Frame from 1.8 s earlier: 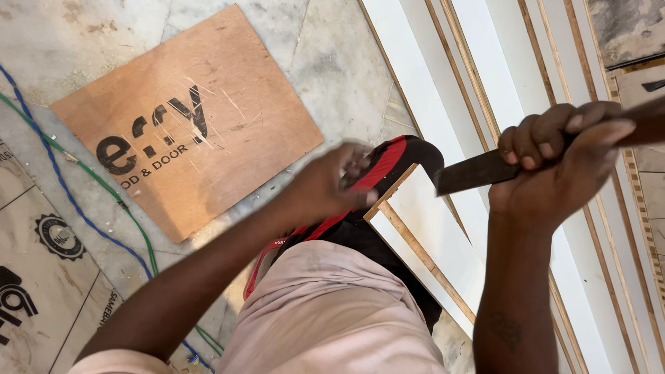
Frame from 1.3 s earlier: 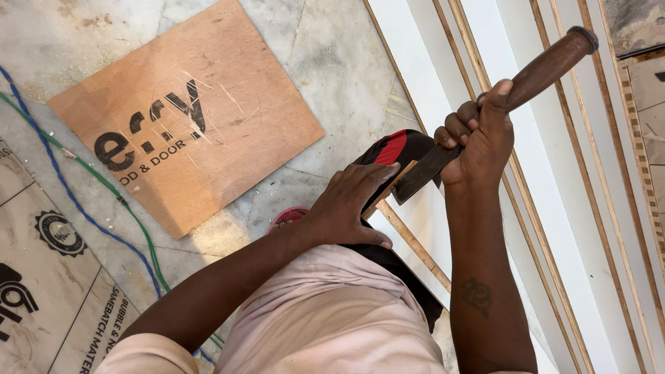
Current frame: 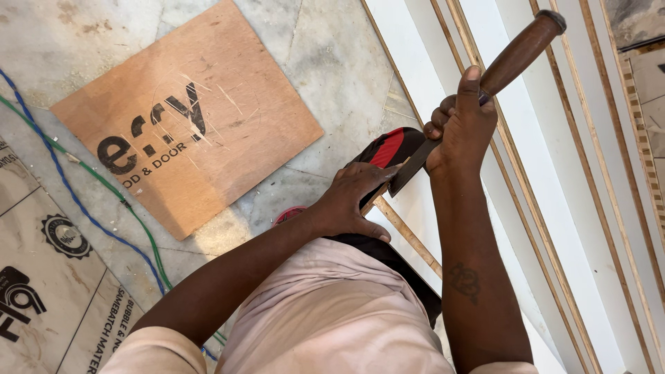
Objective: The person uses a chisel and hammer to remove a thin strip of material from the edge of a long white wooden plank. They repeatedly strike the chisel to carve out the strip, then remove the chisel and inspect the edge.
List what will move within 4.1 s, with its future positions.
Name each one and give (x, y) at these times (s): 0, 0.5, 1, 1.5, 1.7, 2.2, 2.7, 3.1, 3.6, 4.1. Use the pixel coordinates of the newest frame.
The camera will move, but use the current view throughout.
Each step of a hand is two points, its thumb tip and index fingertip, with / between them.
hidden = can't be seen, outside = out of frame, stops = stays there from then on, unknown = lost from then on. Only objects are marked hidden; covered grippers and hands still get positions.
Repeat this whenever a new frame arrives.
wood-handled chisel: (474, 104) (432, 83) (461, 97) (464, 93) (467, 92) (462, 93) (472, 100) (466, 99) (486, 90) (475, 94)
right hand: (478, 63)/(467, 99) (418, 54)/(422, 82) (458, 62)/(453, 98) (466, 57)/(457, 92) (472, 59)/(461, 91) (467, 57)/(459, 91) (476, 59)/(464, 95) (465, 63)/(456, 95) (496, 54)/(480, 88) (480, 60)/(465, 90)

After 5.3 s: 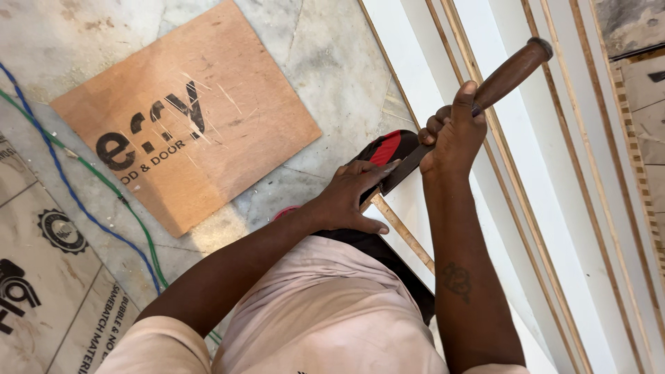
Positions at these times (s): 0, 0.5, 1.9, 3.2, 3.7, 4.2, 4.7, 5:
wood-handled chisel: (465, 114) (481, 100) (480, 96) (482, 105) (481, 91) (469, 90) (457, 79) (468, 84)
long white grooved plank: (421, 237) (426, 237) (426, 235) (424, 231) (427, 228) (423, 227) (424, 224) (421, 220)
left hand: (385, 235)/(396, 159) (382, 236)/(399, 159) (384, 233)/(398, 155) (385, 227)/(396, 159) (385, 227)/(396, 154) (390, 227)/(396, 148) stops
right hand: (476, 78)/(461, 108) (488, 63)/(473, 97) (486, 61)/(469, 89) (489, 71)/(473, 104) (484, 58)/(471, 94) (466, 59)/(457, 89) (450, 41)/(445, 75) (466, 49)/(458, 88)

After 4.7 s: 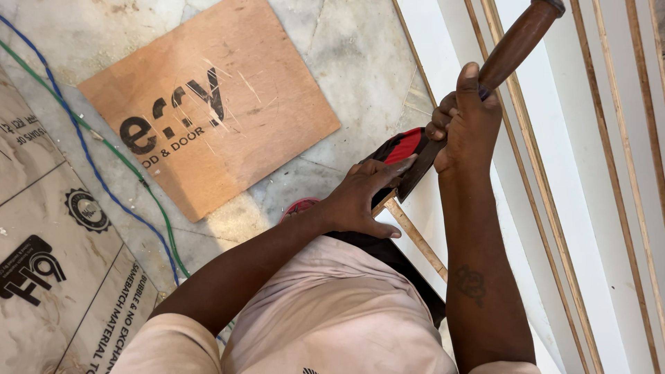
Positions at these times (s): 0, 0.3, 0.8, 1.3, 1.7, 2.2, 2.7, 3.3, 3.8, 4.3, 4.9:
wood-handled chisel: (478, 99) (489, 104) (480, 107) (475, 103) (475, 104) (476, 108) (471, 122) (563, 122) (521, 121) (482, 107) (474, 121)
long white grooved plank: (432, 239) (430, 236) (430, 238) (430, 234) (428, 231) (427, 233) (420, 231) (448, 243) (440, 243) (436, 247) (430, 247)
left hand: (395, 237)/(410, 155) (394, 236)/(412, 159) (405, 215)/(418, 154) (434, 185)/(408, 188) (428, 181)/(403, 187) (424, 185)/(401, 184) (422, 191)/(404, 181) (408, 193)/(408, 182) (416, 166)/(413, 178) (438, 200)/(414, 187) (427, 199)/(407, 184)
right hand: (475, 61)/(467, 94) (490, 70)/(478, 107) (484, 71)/(473, 103) (475, 65)/(466, 98) (478, 64)/(469, 97) (485, 71)/(469, 102) (483, 88)/(461, 110) (616, 94)/(566, 113) (547, 97)/(509, 119) (485, 73)/(475, 107) (484, 85)/(470, 111)

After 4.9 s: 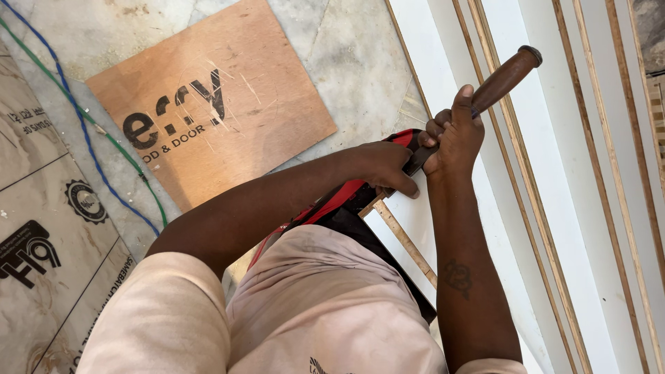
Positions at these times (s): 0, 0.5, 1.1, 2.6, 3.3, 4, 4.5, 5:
wood-handled chisel: (462, 119) (462, 119) (465, 127) (542, 184) (345, 224) (344, 225) (346, 222) (347, 229)
long white grooved plank: (419, 244) (419, 246) (417, 245) (450, 249) (521, 285) (516, 271) (504, 280) (504, 281)
left hand: (417, 196)/(397, 182) (414, 198)/(395, 190) (413, 199)/(393, 186) (405, 167)/(405, 157) (381, 156)/(382, 186) (336, 263)/(349, 204) (338, 245)/(353, 198) (347, 253)/(362, 201)
right hand: (471, 84)/(459, 111) (473, 84)/(460, 113) (481, 93)/(461, 119) (577, 182)/(555, 174) (344, 208)/(357, 210) (440, 196)/(473, 179) (458, 190)/(461, 193) (462, 189)/(461, 192)

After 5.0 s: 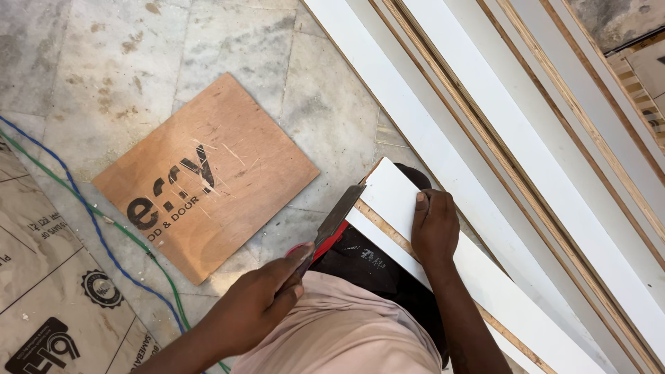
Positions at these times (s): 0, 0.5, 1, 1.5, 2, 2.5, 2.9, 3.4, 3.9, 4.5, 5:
wood-handled chisel: (296, 270) (299, 269) (293, 274) (300, 265) (299, 275) (308, 271) (307, 279) (316, 259) (292, 265) (297, 263) (299, 270)
left hand: (298, 294)/(308, 239) (298, 286)/(310, 247) (295, 285)/(307, 246) (295, 282)/(311, 242) (304, 282)/(315, 239) (316, 274)/(326, 233) (312, 283)/(319, 239) (323, 253)/(330, 231) (287, 276)/(305, 237) (298, 274)/(310, 235) (301, 282)/(313, 238)

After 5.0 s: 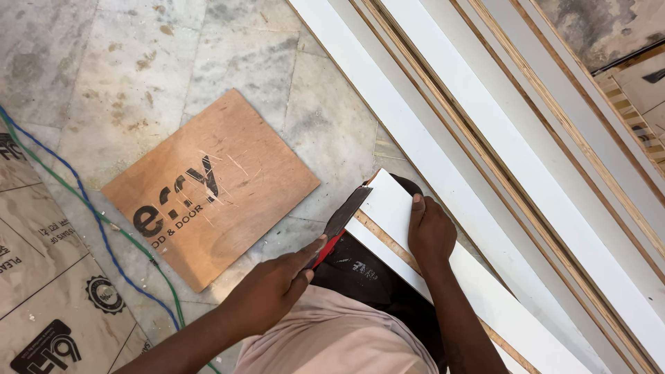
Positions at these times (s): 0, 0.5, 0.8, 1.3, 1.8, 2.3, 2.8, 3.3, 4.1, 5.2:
wood-handled chisel: (306, 265) (312, 249) (309, 252) (307, 252) (298, 237) (356, 156) (464, 199) (441, 132) (405, 131) (424, 131)
long white grooved plank: (471, 288) (473, 284) (472, 282) (473, 283) (478, 284) (403, 267) (403, 267) (406, 259) (409, 265) (403, 263)
left hand: (308, 276)/(319, 235) (314, 255)/(324, 225) (309, 263)/(322, 229) (307, 258)/(320, 221) (301, 247)/(304, 217) (365, 177)/(356, 140) (377, 239)/(381, 215) (356, 172)/(372, 203) (391, 212)/(369, 213) (376, 227)/(350, 239)
right hand: (418, 197)/(418, 215) (420, 196)/(421, 214) (420, 194)/(421, 211) (419, 195)/(421, 210) (424, 201)/(425, 206) (350, 194)/(369, 155) (465, 174)/(447, 176) (424, 124)/(419, 145) (387, 117)/(393, 145) (405, 120)/(408, 148)

